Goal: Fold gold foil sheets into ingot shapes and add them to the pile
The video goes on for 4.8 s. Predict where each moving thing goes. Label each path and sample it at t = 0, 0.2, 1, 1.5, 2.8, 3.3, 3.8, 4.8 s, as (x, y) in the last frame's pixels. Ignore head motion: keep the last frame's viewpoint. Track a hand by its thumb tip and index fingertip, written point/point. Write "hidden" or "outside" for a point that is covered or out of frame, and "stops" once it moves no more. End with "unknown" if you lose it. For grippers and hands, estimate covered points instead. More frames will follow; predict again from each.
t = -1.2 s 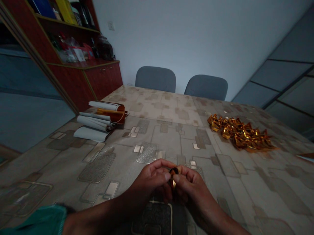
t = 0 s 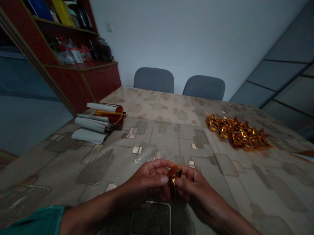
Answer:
folded gold foil ingot: (173, 179) (172, 180) (170, 175) (171, 183) (173, 180) (172, 180) (171, 166) (171, 161)
left hand: (169, 179)/(175, 169) (171, 180)/(173, 171) (169, 174)/(172, 168) (169, 184)/(177, 177) (171, 180)/(176, 172) (170, 178)/(173, 174) (160, 157)/(165, 158) (163, 163)/(156, 153)
right hand: (172, 180)/(170, 183) (170, 181)/(171, 184) (173, 174)/(169, 178) (181, 168)/(179, 159) (178, 169)/(179, 173) (176, 171)/(173, 170) (182, 159)/(181, 165) (183, 159)/(181, 167)

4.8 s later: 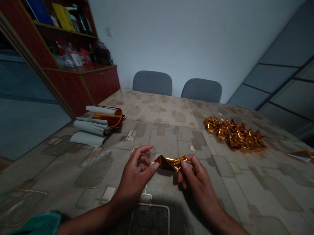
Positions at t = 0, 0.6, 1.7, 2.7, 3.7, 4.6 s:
folded gold foil ingot: (170, 163) (169, 167) (168, 171) (168, 175) (168, 183) (166, 185)
left hand: (162, 165)/(155, 155) (168, 173)/(168, 164) (167, 172)/(169, 167) (167, 181)/(177, 166) (166, 185)/(175, 163) (164, 185)/(174, 163)
right hand: (181, 161)/(179, 169) (176, 164)/(174, 167) (166, 178)/(169, 178) (180, 163)/(175, 166) (175, 175)/(172, 182) (173, 181)/(170, 192)

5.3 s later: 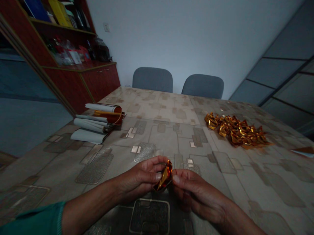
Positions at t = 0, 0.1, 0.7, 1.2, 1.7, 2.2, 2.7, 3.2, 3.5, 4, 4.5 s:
folded gold foil ingot: (165, 177) (165, 177) (166, 181) (167, 183) (168, 175) (166, 162) (167, 170) (168, 169) (169, 173) (168, 173) (170, 167)
left hand: (162, 180)/(169, 163) (163, 179)/(166, 167) (162, 182)/(169, 169) (164, 181)/(165, 169) (167, 172)/(170, 169) (166, 166)/(165, 162) (170, 175)/(169, 176) (169, 175)/(172, 174) (170, 178)/(175, 174) (170, 176)/(166, 168) (167, 168)/(164, 167)
right hand: (171, 177)/(170, 185) (171, 176)/(170, 184) (167, 182)/(167, 164) (172, 179)/(167, 173) (174, 171)/(176, 169) (184, 158)/(170, 160) (171, 177)/(173, 182) (173, 172)/(176, 179) (167, 180)/(176, 176) (167, 180)/(175, 179) (172, 173)/(176, 175)

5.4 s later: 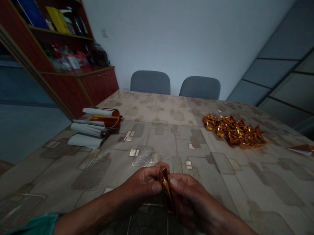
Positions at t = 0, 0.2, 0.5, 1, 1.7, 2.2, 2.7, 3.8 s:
left hand: (166, 184)/(168, 183) (168, 187)/(167, 188) (165, 185)/(171, 192) (165, 183)/(173, 188) (166, 184)/(172, 191) (167, 181)/(171, 182) (165, 183)/(164, 176) (167, 183)/(164, 183)
right hand: (170, 179)/(168, 197) (173, 185)/(168, 192) (172, 189)/(165, 189) (171, 176)/(176, 193) unknown

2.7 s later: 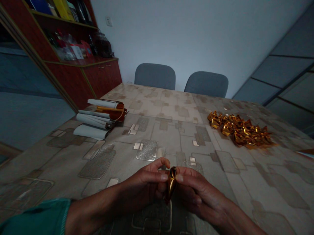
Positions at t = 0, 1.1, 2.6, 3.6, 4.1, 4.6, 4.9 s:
left hand: (170, 178)/(169, 170) (173, 178)/(168, 177) (173, 170)/(168, 171) (173, 172)/(170, 174) (173, 171)/(168, 172) (171, 174)/(172, 173) (170, 174)/(169, 172)
right hand: (174, 175)/(177, 185) (175, 168)/(180, 186) (174, 167)/(184, 189) (174, 168)/(180, 184) (173, 169)/(180, 185) (175, 168)/(179, 182) (175, 168)/(182, 184)

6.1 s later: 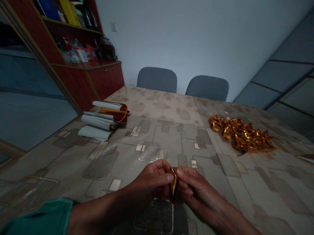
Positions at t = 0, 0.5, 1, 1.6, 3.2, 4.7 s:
folded gold foil ingot: (174, 183) (173, 182) (174, 176) (175, 170) (176, 174) (175, 179)
left hand: (174, 175)/(169, 175) (174, 172)/(169, 174) (172, 171)/(174, 167) (171, 166)/(167, 158) (174, 171)/(178, 177) (174, 175)/(177, 175)
right hand: (177, 170)/(184, 186) (177, 169)/(183, 186) (178, 166)/(176, 175) (180, 166)/(181, 173) (182, 164)/(173, 173) unknown

